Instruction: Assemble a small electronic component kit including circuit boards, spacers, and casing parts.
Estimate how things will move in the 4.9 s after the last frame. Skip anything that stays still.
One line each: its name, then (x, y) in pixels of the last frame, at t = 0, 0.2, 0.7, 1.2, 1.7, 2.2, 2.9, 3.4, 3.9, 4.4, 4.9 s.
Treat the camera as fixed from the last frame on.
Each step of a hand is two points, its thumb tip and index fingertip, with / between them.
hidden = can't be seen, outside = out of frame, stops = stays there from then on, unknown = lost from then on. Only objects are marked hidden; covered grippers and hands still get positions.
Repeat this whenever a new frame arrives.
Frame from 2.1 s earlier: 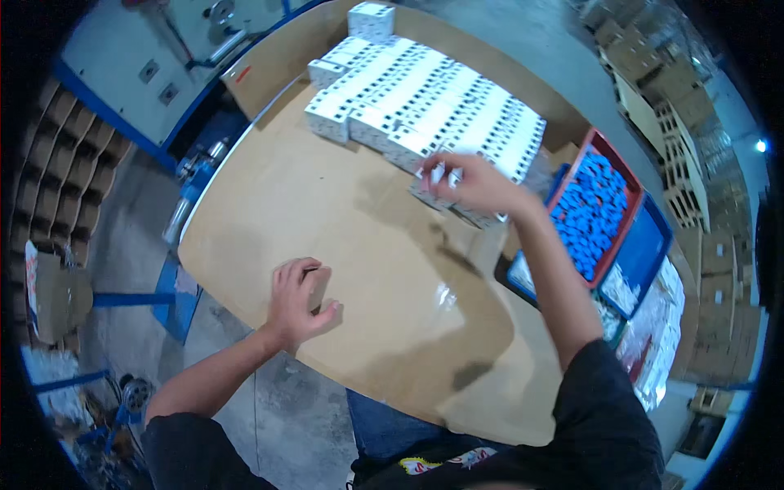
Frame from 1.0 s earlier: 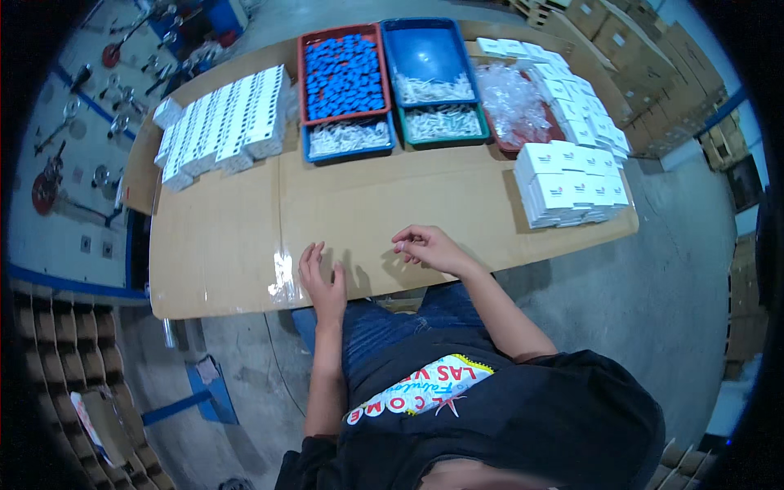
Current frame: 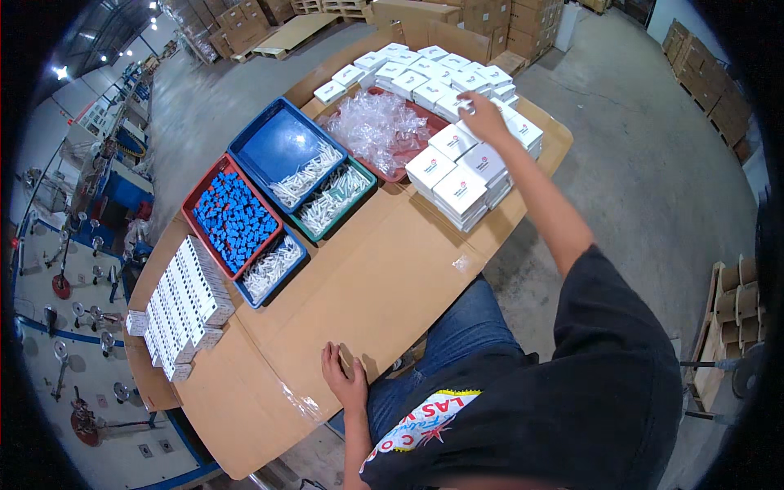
white plastic casing base: (494, 78) (494, 78) (479, 79) (442, 86) (354, 296) (312, 329) (310, 333) (319, 325) stops
white square casing cover: (494, 73) (494, 73) (478, 75) (446, 83) (357, 295) (309, 334) (307, 336) (315, 328) stops
left hand: (352, 362)/(338, 347) (354, 364)/(336, 351) (357, 363)/(340, 350) (343, 352)/(330, 342) (352, 271)/(363, 250) (319, 291)/(335, 272) (319, 302)/(340, 290) (329, 298)/(341, 280) (332, 297)/(343, 280) (327, 299)/(342, 283) (326, 301)/(342, 287)
right hand: (459, 109)/(459, 98) (464, 92)/(469, 80) (465, 91)/(471, 87) (456, 103)/(455, 82) (399, 305)/(389, 280) (351, 338)/(321, 282) (348, 331)/(324, 287) (357, 325)/(332, 284) (359, 318)/(334, 284) (360, 317)/(331, 287) (358, 316)/(330, 290)

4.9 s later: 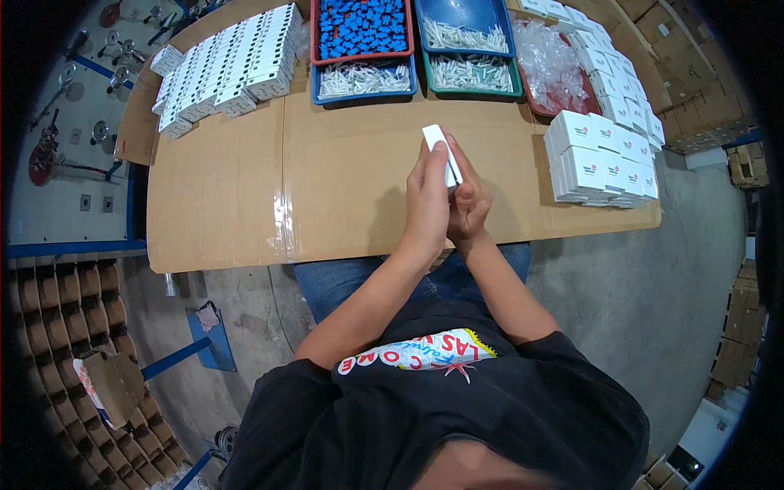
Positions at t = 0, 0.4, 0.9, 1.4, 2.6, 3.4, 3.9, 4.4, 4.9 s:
white plastic casing base: (441, 157) (425, 163) (435, 170) (428, 156) (431, 161) (433, 159) (431, 150) (416, 163) (422, 163)
white square casing cover: (451, 154) (435, 161) (443, 167) (437, 157) (439, 155) (443, 153) (443, 142) (424, 150) (436, 162)
left hand: (435, 145)/(450, 146) (418, 150)/(419, 140) (409, 147)/(418, 127) (422, 149)/(442, 149) (424, 152)/(444, 152) (431, 154)/(431, 137) (448, 182)/(410, 111) (377, 138)/(411, 137) (399, 139)/(428, 147)
right hand: (469, 183)/(445, 138) (465, 152)/(448, 147) (441, 169)/(440, 136) (438, 179)/(437, 142) (454, 170)/(436, 143) (463, 170)/(440, 136) (459, 182)/(442, 148) (427, 201)/(436, 142) (421, 195)/(436, 146)

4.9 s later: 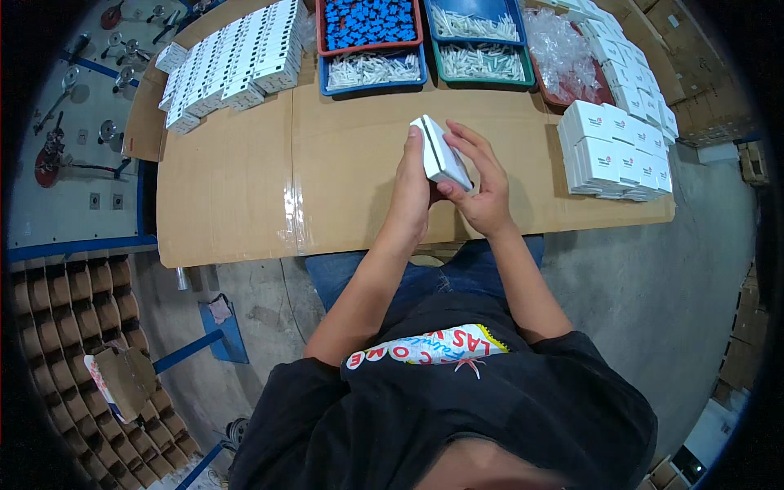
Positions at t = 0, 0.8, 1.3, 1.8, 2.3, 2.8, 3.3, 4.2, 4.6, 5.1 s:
white plastic casing base: (434, 153) (445, 151) (440, 144) (425, 155) (420, 149) (426, 139) (421, 141) (424, 153) (418, 153) (407, 147)
white square casing cover: (448, 152) (456, 146) (451, 140) (434, 149) (430, 144) (435, 137) (430, 140) (449, 143) (466, 138) (468, 136)
left hand: (410, 128)/(440, 137) (437, 137)/(455, 140) (430, 134)/(449, 138) (400, 124)/(433, 145) (423, 134)/(424, 146) (426, 136)/(443, 144) (422, 138)/(437, 152) (407, 138)/(435, 139) (392, 145)/(430, 133) (370, 148)/(410, 117)
right hand: (433, 186)/(449, 136) (475, 176)/(457, 129) (470, 164)/(448, 134) (445, 184)/(440, 136) (443, 172)/(439, 140) (441, 172)/(441, 136) (437, 172)/(439, 136) (459, 154)/(456, 127) (483, 148)/(485, 118) (479, 154)/(492, 124)

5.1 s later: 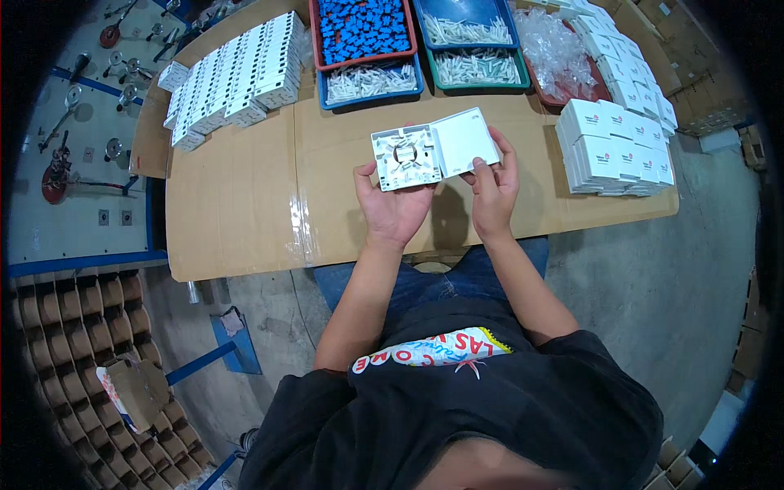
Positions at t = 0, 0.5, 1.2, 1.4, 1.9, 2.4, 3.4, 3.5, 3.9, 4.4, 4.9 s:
white plastic casing base: (405, 157) (404, 154) (402, 153) (402, 155) (399, 153) (395, 157) (389, 145) (389, 143) (385, 144) (374, 144) (360, 146)
white square casing cover: (466, 142) (465, 142) (459, 141) (456, 140) (459, 141) (467, 147) (453, 144) (454, 144) (449, 148) (432, 152) (399, 176)
left hand: (369, 160)/(408, 128) (367, 157)/(403, 127) (371, 158)/(405, 130) (369, 156)/(403, 129) (360, 155)/(400, 122) (346, 160)/(396, 113) (351, 144)/(386, 115) (351, 143)/(386, 114) (347, 145)/(381, 114) (331, 155)/(371, 120) (318, 165)/(368, 124)
right hand: (477, 160)/(488, 129) (473, 161)/(489, 132) (470, 157)/(483, 135) (467, 156)/(482, 133) (466, 160)/(487, 136) (465, 172)/(501, 141) (453, 171)/(486, 126) (450, 172)/(484, 126) (447, 173)/(480, 128) (428, 182)/(463, 141) (410, 210)/(433, 163)

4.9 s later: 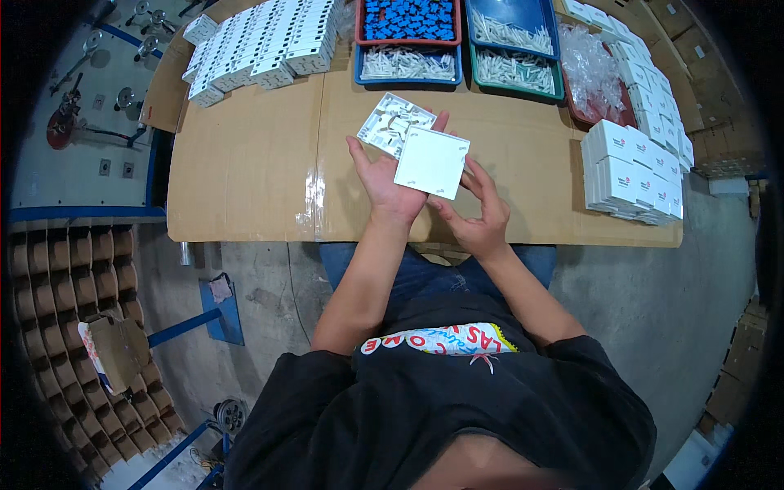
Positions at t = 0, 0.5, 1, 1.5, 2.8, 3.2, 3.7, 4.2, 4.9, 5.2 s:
white plastic casing base: (394, 125) (439, 135) (485, 159) (472, 201) (459, 153) (481, 158) stops
white square casing cover: (431, 162) (450, 191) (455, 220) (451, 232) (428, 167) (422, 166) (413, 159) stops
left hand: (348, 136)/(405, 104) (385, 122)/(452, 121) (422, 131)/(485, 164) (425, 139)/(481, 177) (433, 191)/(408, 150) (421, 189)/(401, 144) (428, 177)/(392, 139) (430, 180)/(388, 143) (423, 195)/(387, 155) (421, 198)/(385, 158)
right hand: (437, 198)/(469, 155) (484, 146)/(488, 121) (487, 155)/(484, 136) (464, 186)/(462, 182) (475, 152)/(474, 150) (493, 155)/(503, 156) (474, 172)/(498, 145) (471, 177)/(500, 148) (608, 67)/(607, 66) (608, 62)/(609, 60)

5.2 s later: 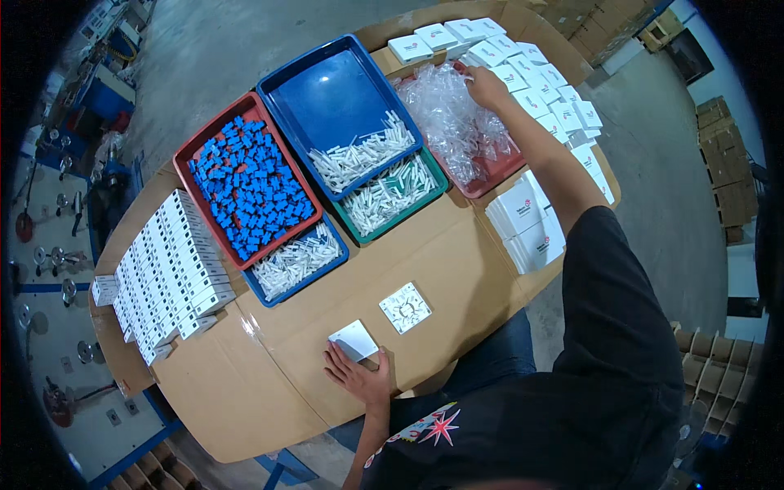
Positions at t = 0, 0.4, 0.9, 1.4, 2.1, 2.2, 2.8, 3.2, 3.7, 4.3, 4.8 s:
small clear plastic bag: hidden (458, 68) (464, 88) (424, 338) (402, 364) (400, 361) (392, 362) (401, 352) (396, 361) (396, 362) (412, 359)
left hand: (379, 350)/(332, 345) (379, 352)/(332, 346) (380, 348)/(327, 345) (383, 363)/(382, 350) (376, 373)/(380, 365) (377, 370)/(381, 362) (381, 360)/(385, 353) (391, 362)/(390, 353) (390, 361)/(390, 355) (399, 366)/(399, 357) (408, 367)/(404, 364)
right hand: (466, 81)/(465, 75) (466, 76)/(464, 74) (466, 88)/(464, 85) (428, 334)/(425, 330) (429, 356)/(422, 344) (422, 360)/(413, 351) (409, 361)/(405, 359) (414, 352)/(411, 349) (411, 374)/(407, 367) (409, 368)/(403, 358) (416, 352)/(411, 346)

